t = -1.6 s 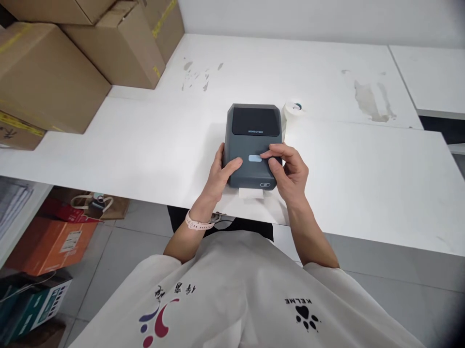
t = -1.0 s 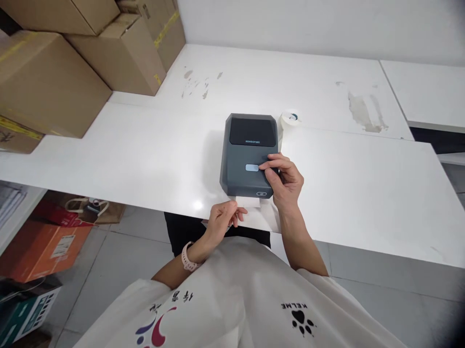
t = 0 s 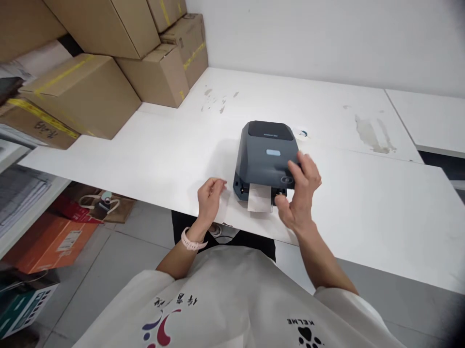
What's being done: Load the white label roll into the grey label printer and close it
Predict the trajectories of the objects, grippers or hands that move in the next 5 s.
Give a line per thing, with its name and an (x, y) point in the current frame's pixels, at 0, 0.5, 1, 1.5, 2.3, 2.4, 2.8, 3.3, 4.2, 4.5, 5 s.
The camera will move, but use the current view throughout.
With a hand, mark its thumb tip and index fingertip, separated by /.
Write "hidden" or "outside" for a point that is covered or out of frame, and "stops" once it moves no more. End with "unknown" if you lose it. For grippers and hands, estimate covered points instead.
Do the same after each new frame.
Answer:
grey label printer: (266, 162) (261, 151) (261, 153) (261, 148) (262, 148) (261, 148) (261, 149) (260, 149) (261, 145) stops
large white label roll: (301, 135) (301, 135) (301, 135) (301, 135) (301, 135) (301, 135) (301, 135) (300, 140) (258, 159) stops
small white paper roll with black core: (258, 165) (258, 165) (257, 167) (320, 165) (403, 227) (340, 199) (302, 169) stops
left hand: (221, 180)/(226, 186) (248, 164)/(242, 145) (241, 165)/(245, 145) (241, 165)/(243, 144) stops
right hand: (275, 194)/(284, 163) (301, 55)/(318, 10) (253, 170)/(246, 169) (317, 171)/(319, 157) (419, 229)/(424, 229) (350, 208)/(332, 199) (298, 173)/(296, 167) (302, 153)/(304, 132) (256, 170)/(254, 157) (252, 184)/(245, 166) (248, 201)/(243, 175)

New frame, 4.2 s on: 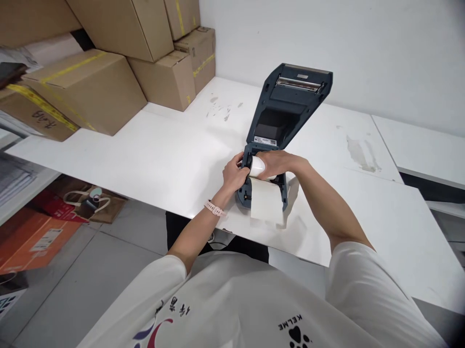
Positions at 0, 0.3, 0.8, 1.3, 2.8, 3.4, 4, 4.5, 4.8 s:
grey label printer: (265, 155) (264, 155) (265, 154) (265, 153) (270, 171) (271, 173) stops
left hand: (246, 172)/(246, 152) (247, 171)/(247, 152) (248, 171)/(246, 153) (251, 174)/(245, 158) (259, 185)/(244, 168) (241, 209)/(240, 222) (239, 199)/(238, 212) (240, 197)/(236, 179) (246, 197)/(241, 173)
right hand: (259, 178)/(257, 165) (257, 192)/(250, 174) (251, 208)/(248, 182) (248, 213)/(246, 188) (284, 194)/(278, 177) (285, 194)/(279, 176) (269, 192)/(265, 186) (279, 208)/(291, 186) (302, 208)/(304, 183)

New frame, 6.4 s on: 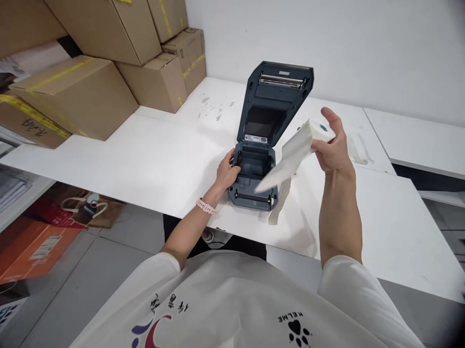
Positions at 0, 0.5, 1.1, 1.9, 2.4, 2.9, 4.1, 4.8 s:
grey label printer: (255, 155) (255, 154) (255, 156) (255, 155) (255, 155) (256, 155) (257, 155) (256, 168)
large white label roll: (312, 136) (294, 147) stops
small white paper roll with black core: (293, 174) (293, 174) (300, 174) (253, 171) stops
left hand: (238, 170)/(236, 148) (238, 171)/(235, 148) (239, 171)/(237, 148) (243, 170)/(237, 148) (245, 170)/(236, 147) (246, 169)/(237, 146) (253, 201)/(226, 173) (247, 182)/(235, 170)
right hand: (305, 141)/(319, 111) (287, 152)/(299, 131) (299, 179)/(288, 173) (248, 209)/(242, 189) (254, 204)/(243, 192) (255, 205)/(244, 193) (337, 73)/(289, 80) (265, 182)/(258, 161)

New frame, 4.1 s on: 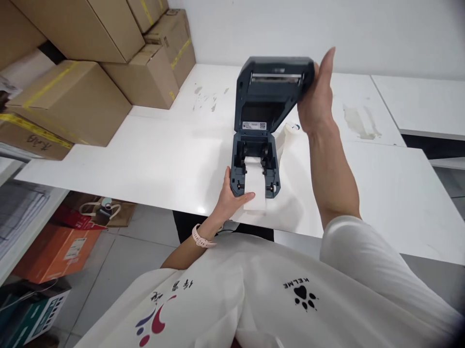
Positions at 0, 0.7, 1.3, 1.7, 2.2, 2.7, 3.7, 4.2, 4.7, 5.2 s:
grey label printer: (255, 145) (256, 158) (256, 159) (256, 160) (257, 146) (256, 146) (254, 142) stops
large white label roll: (293, 130) (293, 130) (293, 130) (293, 130) (293, 130) (293, 130) (293, 130) (293, 131) (263, 140) (252, 154)
small white paper roll with black core: (253, 161) (253, 161) (253, 161) (253, 161) (253, 161) (253, 161) (301, 158) stops
left hand: (255, 191)/(227, 166) (247, 173)/(235, 162) (256, 198)/(251, 214) (252, 197)/(250, 216) (240, 164)/(230, 146) (243, 161)/(235, 137) (239, 160)/(232, 136) stops
right hand: (331, 47)/(281, 60) (266, 171)/(256, 151) (268, 176)/(255, 171) (259, 183)/(255, 171) (328, 75)/(340, 26) (258, 115)/(246, 111) (304, 161)/(299, 148) (286, 141)/(290, 126) (264, 154)/(258, 138) (249, 163)/(243, 147)

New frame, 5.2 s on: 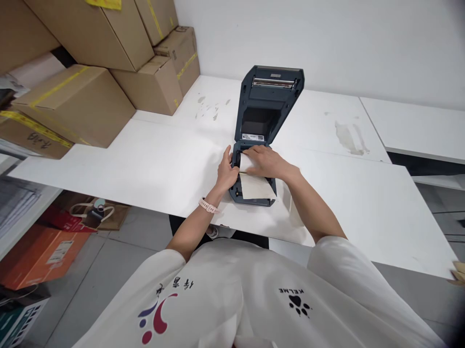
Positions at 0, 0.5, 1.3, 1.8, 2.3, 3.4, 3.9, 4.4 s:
grey label printer: (254, 151) (253, 151) (254, 151) (253, 151) (254, 151) (258, 168) stops
left hand: (237, 169)/(230, 143) (237, 168)/(231, 146) (241, 172)/(233, 159) (242, 179)/(233, 166) (246, 191)/(233, 174) (229, 182)/(225, 171) (244, 182)/(237, 169) (242, 205)/(241, 220)
right hand: (248, 171)/(243, 156) (240, 209)/(236, 185) (237, 212)/(237, 184) (234, 216)/(237, 183) (236, 220)/(239, 183) (272, 175)/(274, 158) (265, 184)/(274, 164) (266, 185)/(272, 164)

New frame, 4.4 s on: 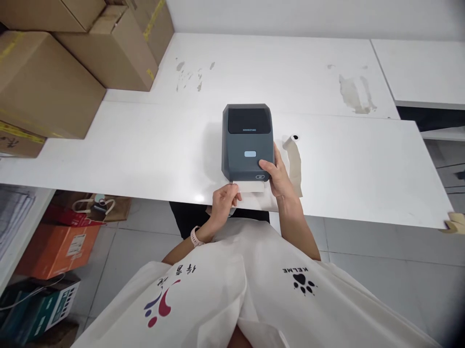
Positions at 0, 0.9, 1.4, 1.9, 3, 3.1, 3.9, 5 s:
grey label printer: (248, 143) (247, 146) (252, 139) (245, 125) stops
large white label roll: (245, 138) (245, 138) (245, 138) (245, 138) (304, 96) (294, 106) (289, 109) (289, 109)
small white paper roll with black core: (294, 139) (294, 139) (294, 139) (294, 139) (294, 139) (294, 139) (292, 132) (244, 146)
left hand: (237, 184)/(238, 199) (225, 166)/(220, 151) (217, 144)/(219, 126) (229, 148)/(225, 122) (228, 147)/(225, 121) (228, 147)/(225, 121) (229, 147)/(224, 122) (235, 144)/(224, 122)
right hand: (260, 160)/(266, 136) (262, 153)/(276, 126) (293, 134)/(289, 106) (273, 42)/outside (295, 110)/(303, 83) (285, 117)/(292, 95) (286, 143)/(276, 135) (239, 177)/(230, 164)

